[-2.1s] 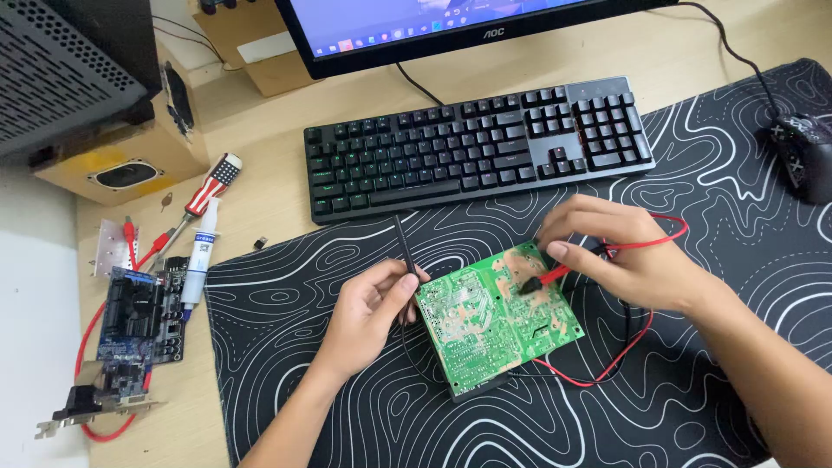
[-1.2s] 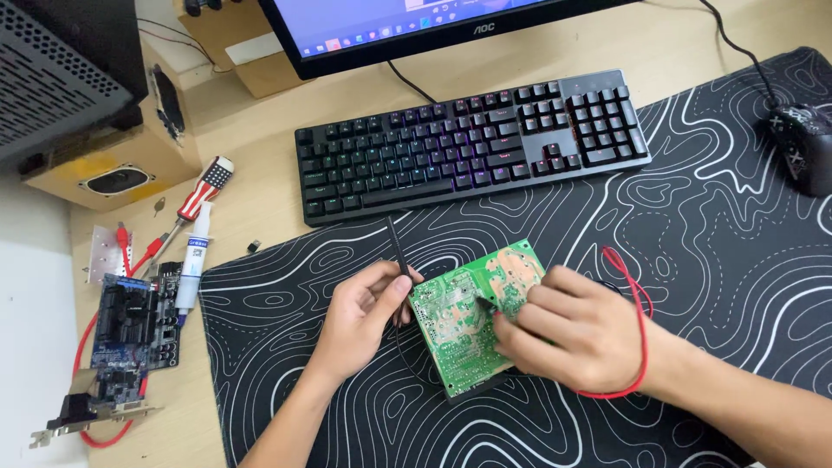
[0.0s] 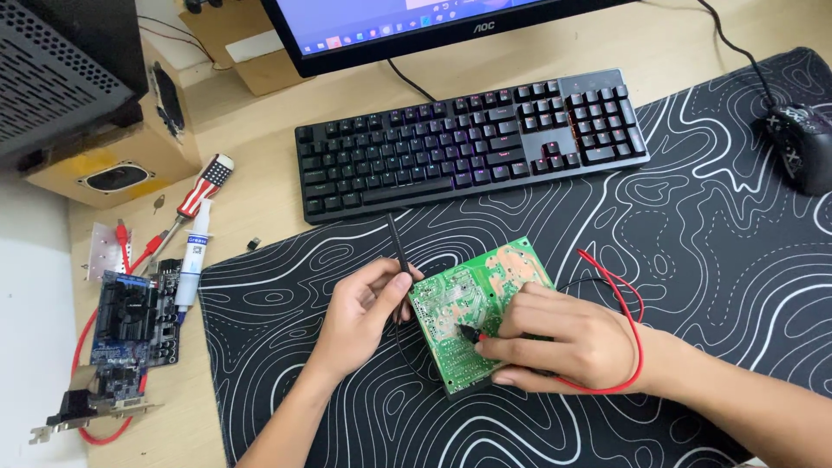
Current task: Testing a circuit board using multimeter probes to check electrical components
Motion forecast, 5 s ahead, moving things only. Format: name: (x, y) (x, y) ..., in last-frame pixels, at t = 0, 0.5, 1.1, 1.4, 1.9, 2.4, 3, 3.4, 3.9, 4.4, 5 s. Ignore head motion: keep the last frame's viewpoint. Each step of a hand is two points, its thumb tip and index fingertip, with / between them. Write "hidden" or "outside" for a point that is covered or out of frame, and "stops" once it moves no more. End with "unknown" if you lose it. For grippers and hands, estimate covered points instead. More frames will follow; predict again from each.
red multimeter probe: (485, 339) (491, 347) (499, 351) (506, 354) (544, 328) (564, 305) (574, 274) (575, 272) (574, 248) (561, 234) (552, 233)
right hand: (498, 379)/(479, 352) (509, 380)/(482, 356) (517, 378)/(492, 362) (521, 375)/(501, 363) (532, 332)/(528, 340) (535, 343)/(549, 331) (545, 302)/(559, 299) (556, 312)/(553, 303) (556, 283)/(549, 254) (551, 265)/(544, 253) (543, 264)/(537, 253)

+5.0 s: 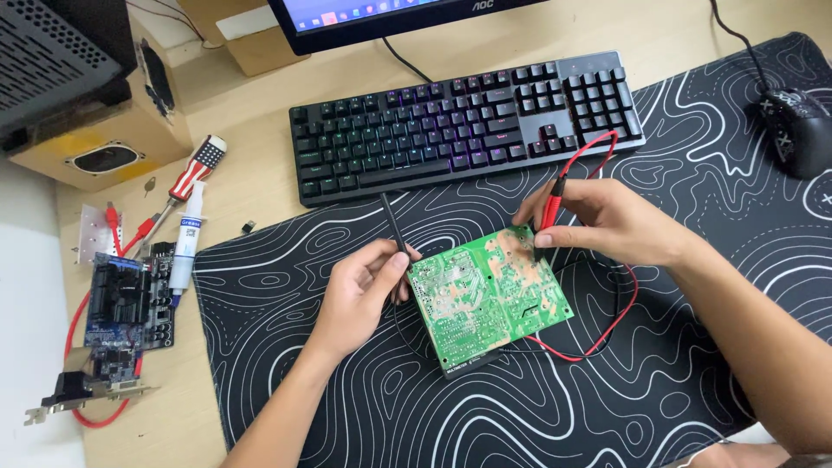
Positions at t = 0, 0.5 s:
right hand: (540, 245)/(535, 234) (528, 230)/(525, 217)

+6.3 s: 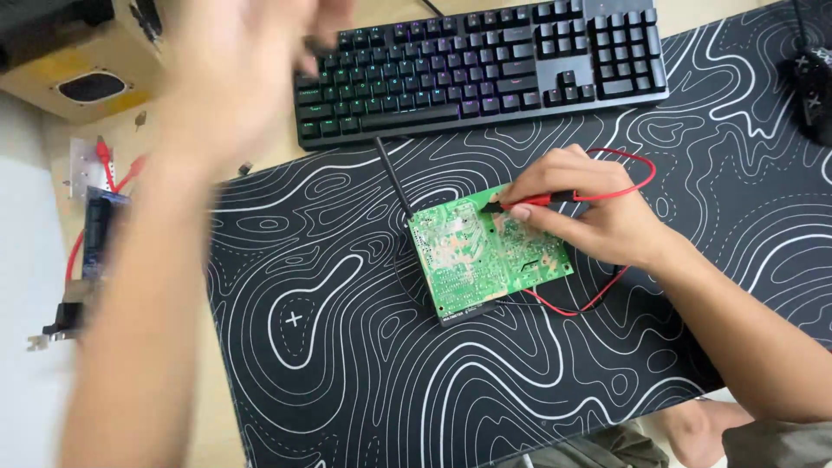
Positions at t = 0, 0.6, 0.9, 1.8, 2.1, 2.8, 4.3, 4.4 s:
red multimeter probe: (532, 202) (521, 206) (517, 208) (510, 216) (510, 218) (512, 226) (515, 239) (516, 240)
black multimeter probe: (395, 179) (398, 176) (396, 169) (389, 176) (391, 177) (383, 181) (380, 184) (379, 187)
left hand: (313, 10)/(356, 37) (397, 191)/(397, 173) (406, 198)/(408, 183) (407, 203)/(412, 202) (409, 203)/(412, 206) (412, 204)/(412, 204) (409, 212)/(410, 210) (409, 211)/(410, 210)
right hand: (512, 216)/(503, 206) (503, 218)/(494, 207) (500, 221)/(491, 208) (495, 227)/(484, 213) (496, 228)/(484, 214) (497, 236)/(483, 226) (508, 252)/(488, 241) (507, 252)/(489, 242)

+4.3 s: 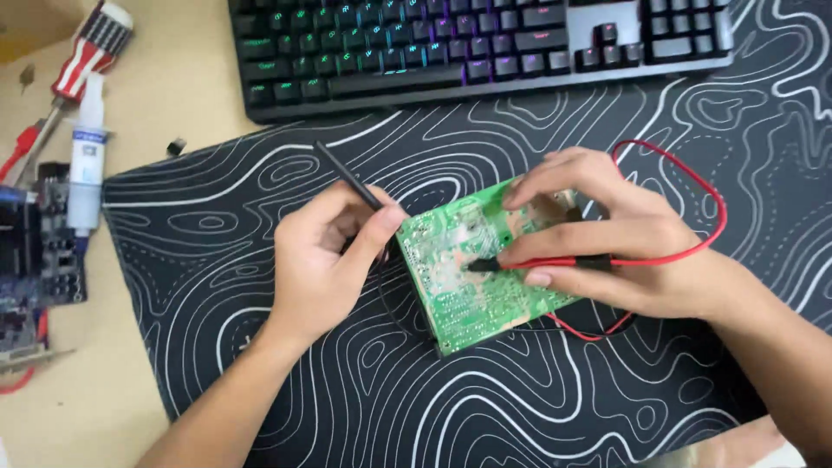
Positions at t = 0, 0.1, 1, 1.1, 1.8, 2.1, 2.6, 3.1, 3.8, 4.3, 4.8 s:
red multimeter probe: (542, 264) (544, 266) (541, 272) (544, 269) (546, 255) (562, 242) (576, 224) (580, 218) (579, 187) (585, 197) (584, 188)
black multimeter probe: (355, 183) (353, 187) (362, 188) (364, 183) (359, 238) (361, 219) (362, 209) (358, 216) (359, 216) (356, 201) (381, 178)
green circuit board: (494, 263) (494, 268) (501, 280) (502, 276) (502, 282) (499, 270) (512, 272) (513, 268) (515, 267) (511, 270) (521, 271)
left hand: (396, 218)/(397, 214) (396, 218)/(397, 213) (395, 218)/(401, 219) (396, 218)/(401, 218) (397, 245)/(408, 250) (400, 239)/(407, 246) (404, 236)/(409, 243) (399, 237)/(408, 246) (407, 246)/(416, 243) (403, 234)/(412, 227) (418, 207)/(427, 217)
right hand: (532, 282)/(504, 263) (532, 282)/(505, 265) (531, 298)/(503, 287) (531, 298)/(503, 287) (534, 270)/(506, 267) (554, 255)/(524, 252) (564, 234)/(535, 233) (564, 232)/(535, 219) (580, 198)/(561, 190) (590, 193)/(566, 196) (593, 176)/(569, 191)

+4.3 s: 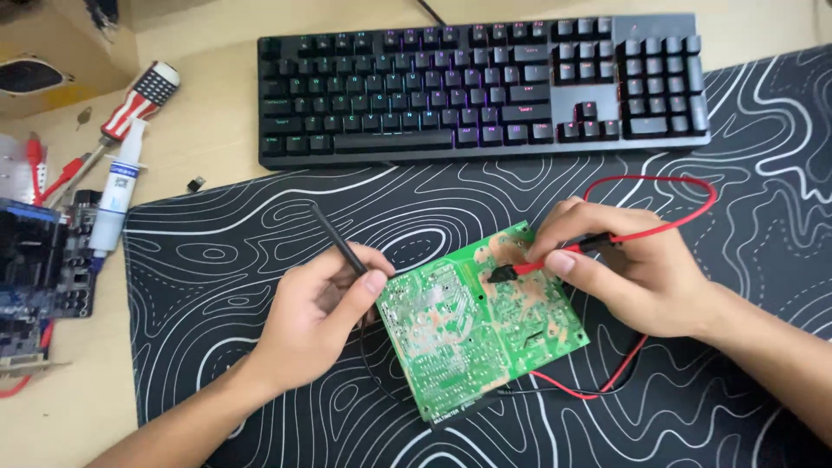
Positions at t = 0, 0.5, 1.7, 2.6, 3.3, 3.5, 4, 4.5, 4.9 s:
red multimeter probe: (553, 257) (557, 249) hidden hidden (586, 258) (540, 287) (536, 303) (531, 265) (516, 277)
black multimeter probe: (342, 244) (365, 225) (362, 226) (359, 227) (361, 237) (356, 237) stops
left hand: (382, 278)/(393, 272) (398, 255)/(407, 265) (400, 258)/(409, 266) (397, 257)/(408, 261) (398, 267)/(411, 273) (397, 268)/(411, 269) (397, 268)/(410, 266) (391, 268)/(407, 273) (388, 266)/(406, 271)
right hand: (556, 254)/(535, 255) (563, 238)/(544, 250) unknown

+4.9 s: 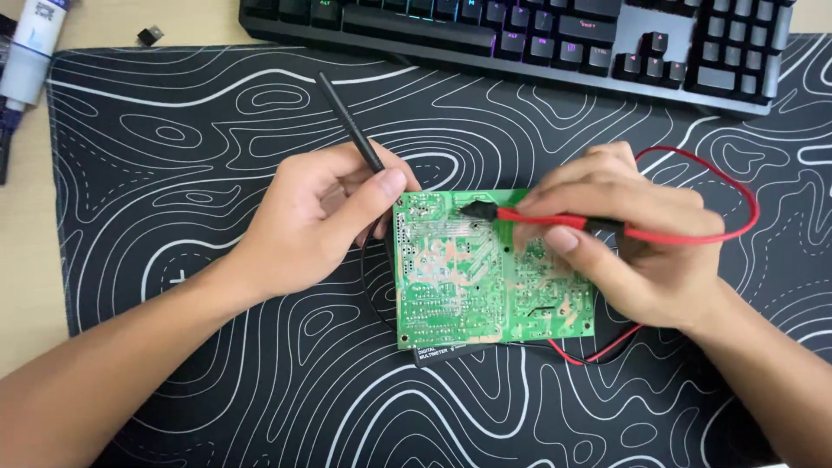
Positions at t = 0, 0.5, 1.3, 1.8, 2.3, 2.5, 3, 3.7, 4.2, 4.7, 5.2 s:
red multimeter probe: (546, 220) (510, 235) (523, 229) (609, 180) (609, 174) (607, 173) (612, 159) (610, 164) (600, 157) (598, 161) (607, 153)
right hand: (546, 230)/(529, 213) (519, 255)/(486, 226) (533, 245)/(504, 223) (628, 159)/(595, 171) (629, 147)/(599, 168) (627, 146)/(598, 167) (633, 136)/(610, 152) (630, 136)/(606, 155) (621, 132)/(593, 151) (617, 139)/(584, 155) (628, 128)/(604, 156)

